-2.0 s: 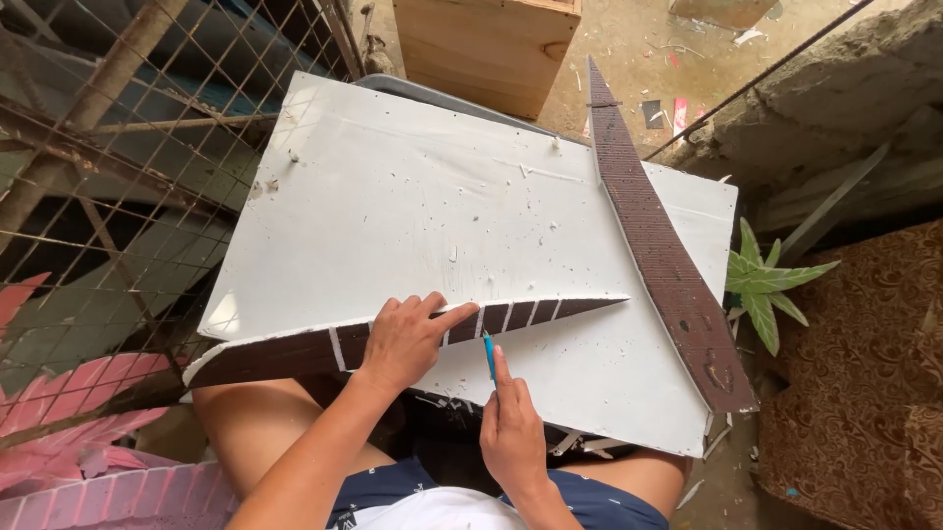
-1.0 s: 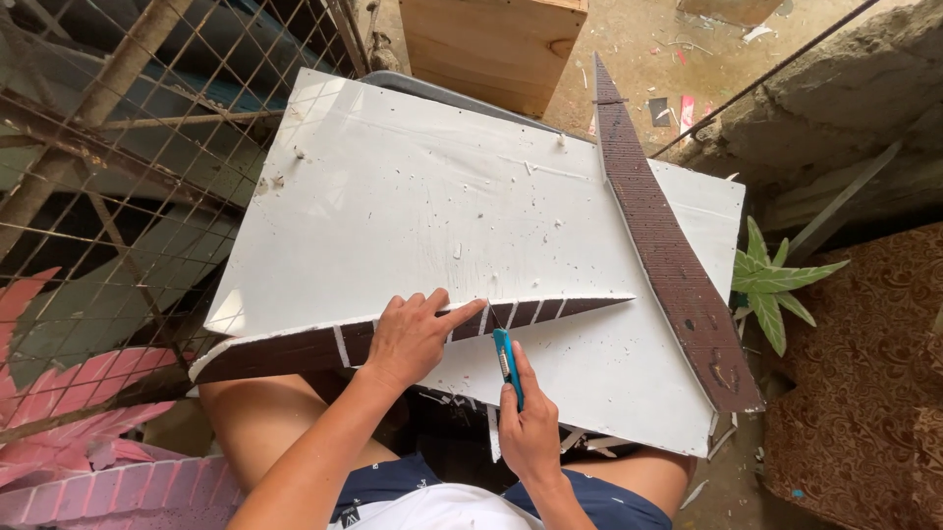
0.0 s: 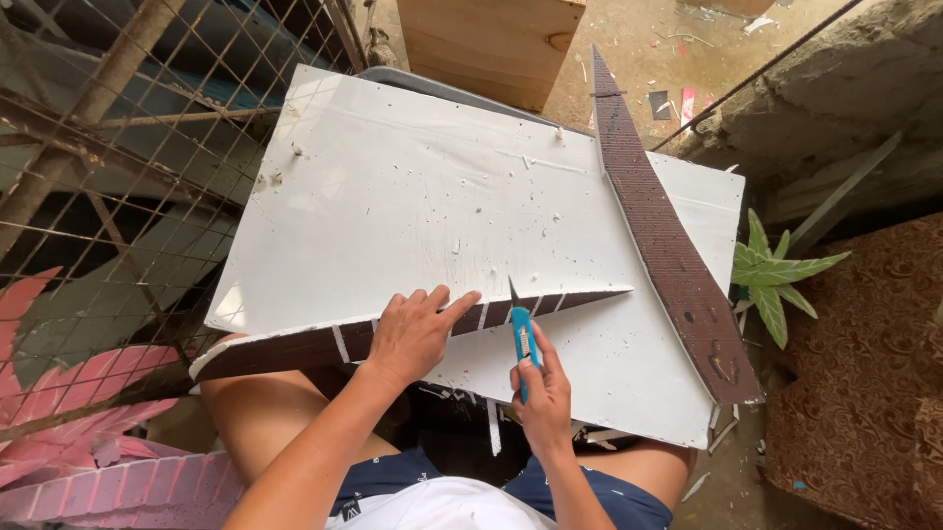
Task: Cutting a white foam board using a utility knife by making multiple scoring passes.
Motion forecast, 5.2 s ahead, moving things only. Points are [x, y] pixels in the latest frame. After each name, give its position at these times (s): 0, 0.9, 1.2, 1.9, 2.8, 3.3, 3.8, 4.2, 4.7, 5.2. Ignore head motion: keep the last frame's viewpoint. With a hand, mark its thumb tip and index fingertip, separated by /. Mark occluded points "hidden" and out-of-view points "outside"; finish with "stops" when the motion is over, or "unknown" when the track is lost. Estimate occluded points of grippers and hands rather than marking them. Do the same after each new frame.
blue utility knife: [523, 336] [518, 340] [518, 340] [521, 343] [504, 365] [492, 371] [490, 369] [492, 364] stops
left hand: [436, 318]/[471, 290] [474, 293]/[466, 301] [476, 311]/[477, 310] [442, 309]/[427, 289] [446, 333]/[456, 313] [452, 324]/[460, 317] [450, 324]/[456, 313] stops
right hand: [523, 363]/[530, 321] [513, 363]/[521, 330] [514, 365]/[521, 330] [511, 364]/[507, 346] [505, 403]/[517, 352] [496, 407]/[501, 356] [496, 403]/[498, 353] [499, 396]/[496, 350] [493, 391]/[493, 342] [496, 396]/[501, 345]

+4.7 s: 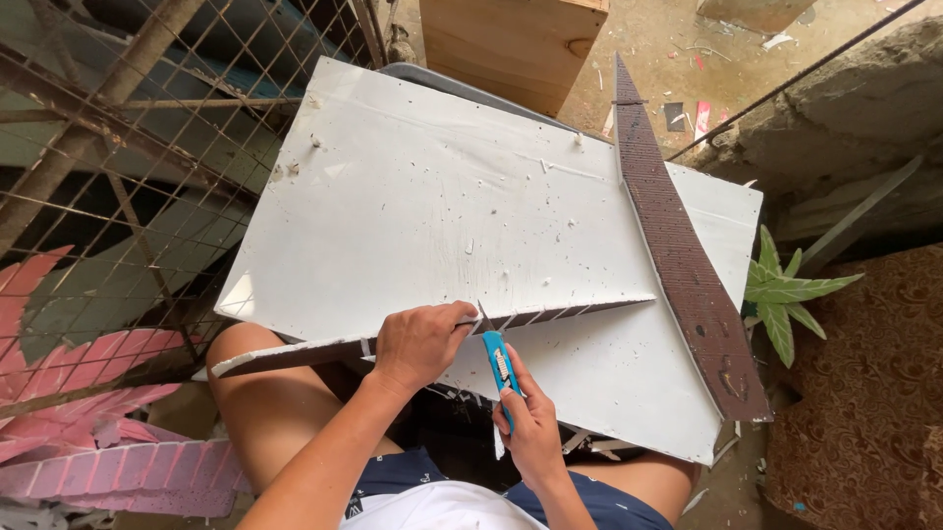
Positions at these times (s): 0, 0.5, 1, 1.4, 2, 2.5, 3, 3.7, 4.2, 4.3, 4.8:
blue utility knife: [500, 362] [504, 364] [492, 367] [490, 364] [482, 364] [478, 363] [496, 362] [493, 361] [508, 363] [518, 365] [781, 420]
tapered brown foam piece with white grooves: [435, 333] [435, 332] [435, 332] [434, 332] [436, 330] [436, 328] [435, 327] [435, 328] [446, 328] [448, 329] [336, 230]
large white work board: [491, 253] [491, 253] [491, 253] [491, 253] [491, 253] [491, 253] [491, 253] [491, 253] [491, 253] [491, 253] [517, 254]
left hand: [462, 323]/[465, 314] [463, 324]/[465, 314] [463, 320]/[462, 318] [463, 323]/[462, 320] [465, 314]/[459, 317] [465, 311]/[459, 315] [465, 310]/[455, 317] [464, 317]/[458, 314] [437, 334]/[441, 308] [420, 333]/[419, 317] [270, 244]/[266, 256]
right hand: [502, 395]/[503, 346] [504, 400]/[511, 348] [495, 411]/[500, 357] [494, 409]/[498, 353] [479, 412]/[488, 363] [472, 413]/[484, 363] [489, 401]/[507, 355] [493, 391]/[499, 352] [508, 391]/[510, 357] [508, 391]/[512, 364] [753, 404]/[751, 422]

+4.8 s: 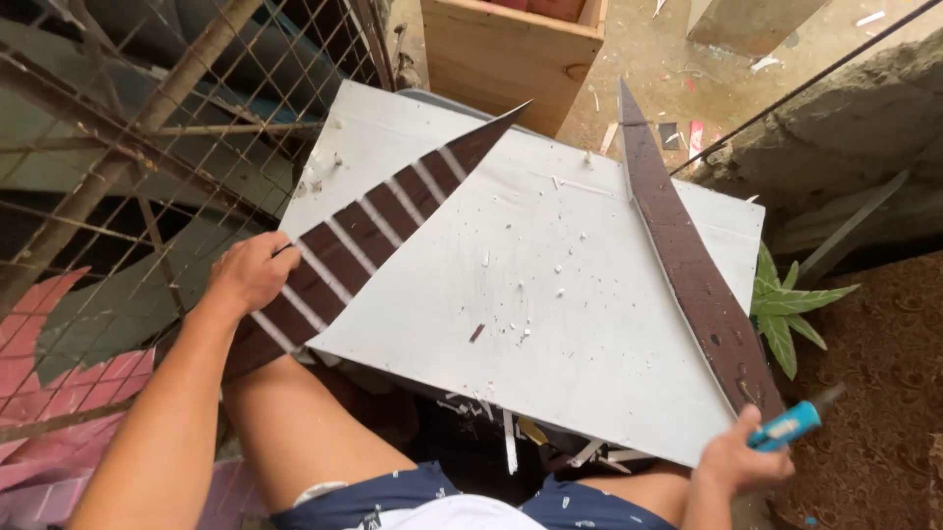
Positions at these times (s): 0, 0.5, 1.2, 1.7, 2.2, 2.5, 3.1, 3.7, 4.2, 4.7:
blue utility knife: [788, 424] [735, 417] [746, 433] [672, 364] [544, 339] [542, 340] [542, 344] [539, 339] [534, 343] [531, 340]
tapered brown foam piece with white grooves: [354, 243] [318, 293] [522, 287] [514, 304] [512, 306] [512, 306] [514, 305] stops
large white work board: [526, 265] [495, 267] stops
left hand: [291, 256]/[285, 268] [267, 293]/[256, 309] [487, 297]/[480, 294] [496, 301]/[502, 285] [488, 299]/[514, 289] [491, 301]/[515, 289] [494, 298]/[516, 290] [494, 297]/[513, 291] [501, 295]/[509, 292] [502, 295]/[510, 293]
right hand: [760, 408]/[759, 427] [698, 414]/[709, 440] [715, 425]/[722, 446] [657, 392]/[648, 373] [546, 375]/[556, 329] [545, 376]/[554, 331] [546, 382]/[555, 333] [542, 371]/[548, 326] [538, 388]/[546, 335] [533, 383]/[543, 331]

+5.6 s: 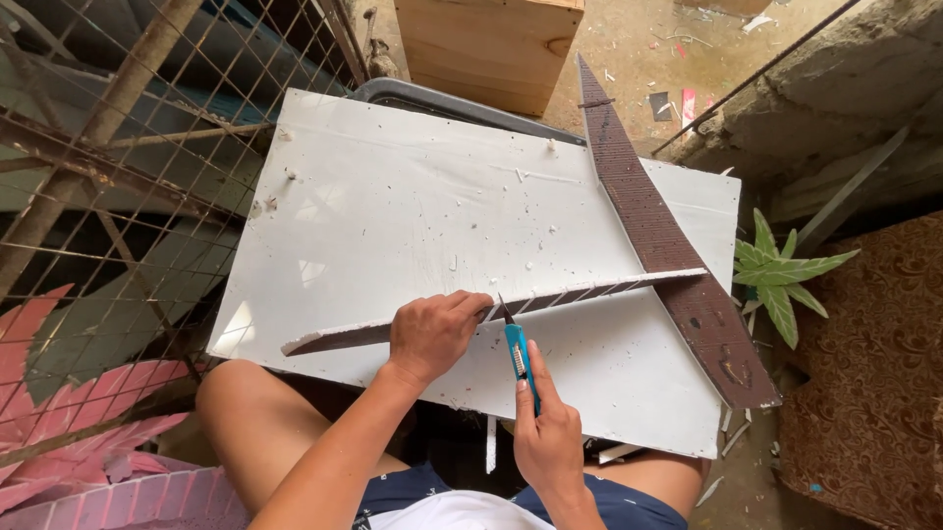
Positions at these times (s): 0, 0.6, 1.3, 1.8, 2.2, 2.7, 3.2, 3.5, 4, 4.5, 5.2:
blue utility knife: [519, 352] [521, 352] [520, 345] [508, 348] [499, 354] [497, 356] [523, 347] [515, 348] [516, 345] [525, 350] [524, 353]
left hand: [472, 306]/[482, 301] [472, 306]/[483, 301] [476, 300]/[476, 304] [470, 300]/[480, 293] [469, 299]/[480, 293] [469, 300]/[480, 295] [470, 301]/[480, 294] [470, 299]/[487, 290] [470, 305]/[485, 292] [488, 312]/[485, 309] [441, 275]/[441, 284]
right hand: [523, 385]/[530, 341] [527, 382]/[525, 343] [532, 366]/[517, 333] [504, 387]/[516, 336] [494, 398]/[504, 342] [496, 400]/[504, 343] [516, 374]/[530, 335] [513, 376]/[524, 337] [515, 373]/[524, 334] [522, 380]/[531, 341] [522, 380]/[530, 343]

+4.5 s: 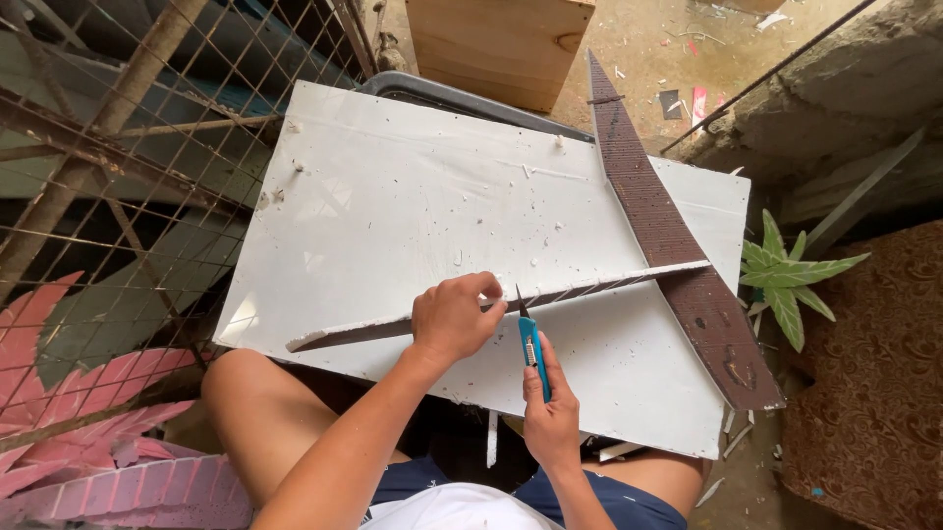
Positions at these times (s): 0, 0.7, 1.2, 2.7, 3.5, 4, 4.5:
blue utility knife: [530, 344] [530, 347] [501, 355] [475, 349] [464, 343] [466, 338] [473, 354]
left hand: [495, 305]/[491, 303] [448, 267]/[447, 276] [441, 312]/[448, 300] [437, 311]/[450, 303] [436, 308]/[435, 308] stops
right hand: [527, 374]/[537, 336] [527, 374]/[536, 337] [504, 394]/[509, 342] [484, 395]/[481, 339] [479, 397]/[471, 344] [481, 392]/[470, 337] [488, 401]/[486, 348]

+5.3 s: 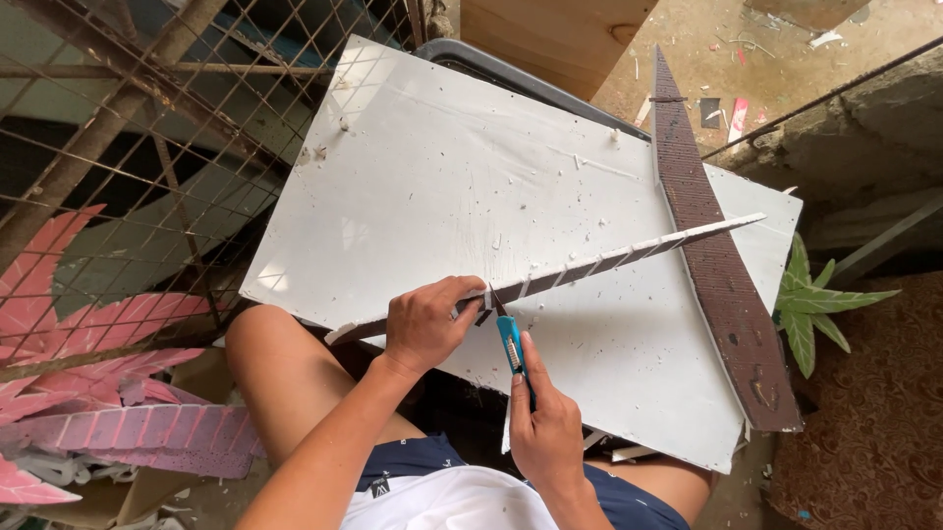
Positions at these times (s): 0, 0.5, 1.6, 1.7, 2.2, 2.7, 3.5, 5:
blue utility knife: [510, 343] [504, 335] [518, 334] [513, 334] [508, 334] [505, 329] [504, 329] [587, 325]
tapered brown foam piece with white grooves: [539, 283] [545, 282] [547, 275] [546, 276] [547, 278] [545, 278] [542, 272] [559, 250]
left hand: [470, 300]/[478, 287] [468, 299]/[472, 289] [470, 291]/[462, 282] [472, 288]/[461, 281] [480, 284]/[460, 286] [478, 286]/[461, 292] [465, 282]/[461, 286] [450, 289]/[454, 277]
right hand: [521, 383]/[526, 333] [513, 370]/[515, 323] [515, 362]/[526, 320] [513, 362]/[523, 321] [511, 365]/[516, 322] [508, 358]/[513, 314] [510, 363]/[509, 319] [572, 353]/[558, 337]

